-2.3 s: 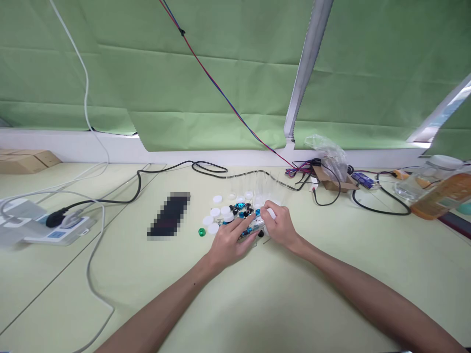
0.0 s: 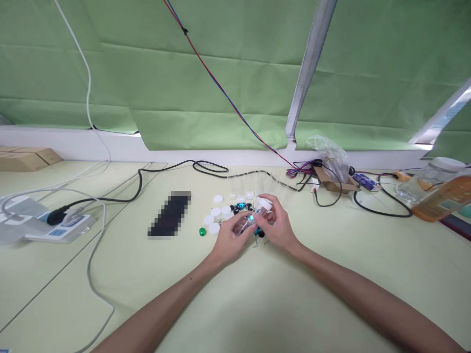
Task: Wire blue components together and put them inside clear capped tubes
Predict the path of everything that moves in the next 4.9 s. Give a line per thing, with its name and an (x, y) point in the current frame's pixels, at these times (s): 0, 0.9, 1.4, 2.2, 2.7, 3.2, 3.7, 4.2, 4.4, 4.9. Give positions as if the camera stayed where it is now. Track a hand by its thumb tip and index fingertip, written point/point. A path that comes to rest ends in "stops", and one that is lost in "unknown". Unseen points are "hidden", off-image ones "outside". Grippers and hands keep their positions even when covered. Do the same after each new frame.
clear tube with white caps and blue component inside: (250, 218) (256, 225) (256, 225) (256, 224) (256, 222) (260, 219) (263, 215) (258, 209) stops
left hand: (257, 224)/(257, 215) (260, 233)/(258, 221) stops
right hand: (254, 216)/(258, 198) (261, 208)/(266, 218) (262, 209)/(267, 219) (259, 209)/(262, 214) (254, 217)/(258, 205) (259, 209)/(265, 202) (263, 204)/(269, 199) (256, 209)/(260, 201) (255, 208)/(256, 206) (255, 207)/(256, 207)

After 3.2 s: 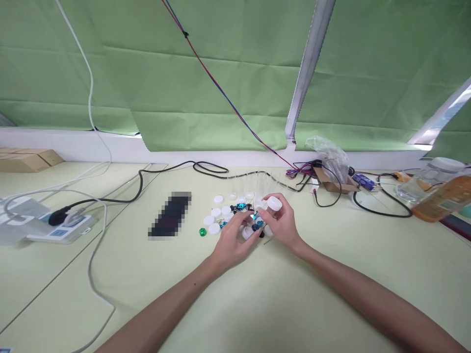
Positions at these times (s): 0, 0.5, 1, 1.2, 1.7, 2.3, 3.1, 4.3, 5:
clear tube with white caps and blue component inside: (260, 219) (263, 215) (257, 209) (257, 209) (257, 210) (257, 220) (249, 235) (248, 234) (232, 219)
left hand: (258, 231)/(256, 215) (258, 233)/(256, 217) (257, 228)/(253, 213) (258, 229)/(252, 213) (259, 231)/(252, 214) (245, 219)/(250, 215) (245, 216)/(245, 206) (242, 215)/(243, 208) (219, 202)/(221, 200)
right hand: (259, 209)/(265, 202) (263, 204)/(268, 199) (256, 209)/(260, 201) (254, 208)/(256, 206) (255, 207)/(256, 208) (251, 214)/(258, 216) (243, 238)/(250, 233) (242, 238)/(245, 232) (242, 238)/(244, 225)

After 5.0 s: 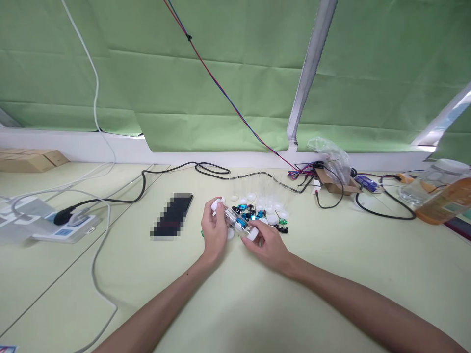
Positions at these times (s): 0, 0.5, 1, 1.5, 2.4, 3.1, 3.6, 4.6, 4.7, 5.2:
clear tube with white caps and blue component inside: (235, 220) (239, 219) (242, 217) (243, 216) (247, 212) (221, 199) (218, 189) (225, 185) stops
left hand: (222, 203)/(224, 201) (223, 204)/(227, 200) (220, 205)/(226, 197) (231, 207)/(225, 195) (252, 219)/(245, 205) (231, 199)/(223, 193) (224, 187)/(218, 183) (228, 190)/(223, 185) (226, 190)/(221, 183) (234, 183)/(235, 174)
right hand: (244, 239)/(246, 226) (248, 236)/(248, 223) (250, 232)/(250, 223) (251, 232)/(250, 224) (248, 233)/(248, 223) (253, 232)/(248, 229) (252, 233)/(247, 233) stops

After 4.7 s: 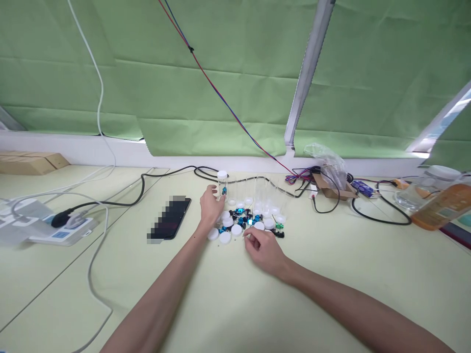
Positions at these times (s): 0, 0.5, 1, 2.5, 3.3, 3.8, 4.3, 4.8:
left hand: (224, 194)/(219, 188) (232, 187)/(233, 178) (232, 190)/(232, 189) (250, 231)/(248, 222) (246, 226)/(241, 218) (247, 228)/(242, 219) stops
right hand: (248, 239)/(243, 241) (248, 239)/(243, 241) (248, 240)/(243, 241) (254, 232)/(248, 230) (258, 231)/(256, 233) (259, 237)/(254, 235) (261, 235)/(255, 234) (262, 235)/(256, 235)

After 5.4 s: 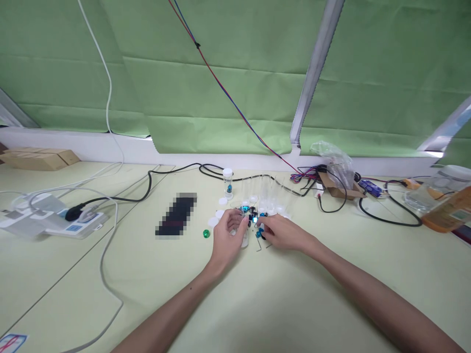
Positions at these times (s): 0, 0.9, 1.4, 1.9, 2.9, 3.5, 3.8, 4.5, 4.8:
empty clear tube: (241, 231) (240, 229) (243, 229) (201, 202) (205, 200) stops
small shiny blue component: (260, 232) (261, 235) (261, 234) (261, 233) (257, 225) (254, 225) (253, 226) (249, 222) (245, 219)
left hand: (248, 219)/(243, 214) (253, 223)/(247, 219) (255, 225)/(252, 222) (213, 200)/(207, 199) (223, 211)/(220, 203) (256, 232)/(254, 217) (255, 231)/(257, 220) (251, 228)/(253, 217) (249, 223)/(249, 215)
right hand: (266, 232)/(261, 231) (266, 236)/(259, 236) (264, 236)/(262, 237) (264, 235)/(264, 238) (257, 226)/(257, 227) (254, 221)/(254, 226) (253, 222)/(253, 227) (256, 219)/(256, 227) (257, 228)/(259, 232)

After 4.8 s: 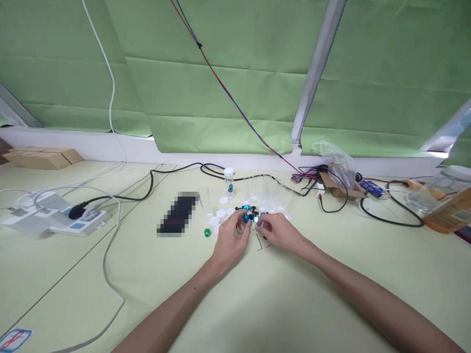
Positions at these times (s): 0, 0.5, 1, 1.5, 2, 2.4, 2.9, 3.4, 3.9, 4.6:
small shiny blue component: (247, 218) (238, 211) (238, 212) (243, 217) (245, 219) (247, 220) (247, 220) (255, 225) stops
left hand: (250, 223)/(250, 214) (241, 216)/(240, 207) (241, 217)/(240, 208) (246, 221)/(248, 212) (247, 223)/(250, 214) (250, 224)/(250, 215) (253, 222)/(250, 216) (262, 229)/(261, 224) stops
right hand: (258, 227)/(260, 231) (263, 235)/(261, 237) (258, 230)/(255, 231) (254, 230)/(252, 231) (255, 229)/(254, 233) (254, 229)/(255, 234) (258, 223)/(256, 228) (260, 218)/(259, 222) (259, 220)/(258, 224) (257, 221)/(257, 223)

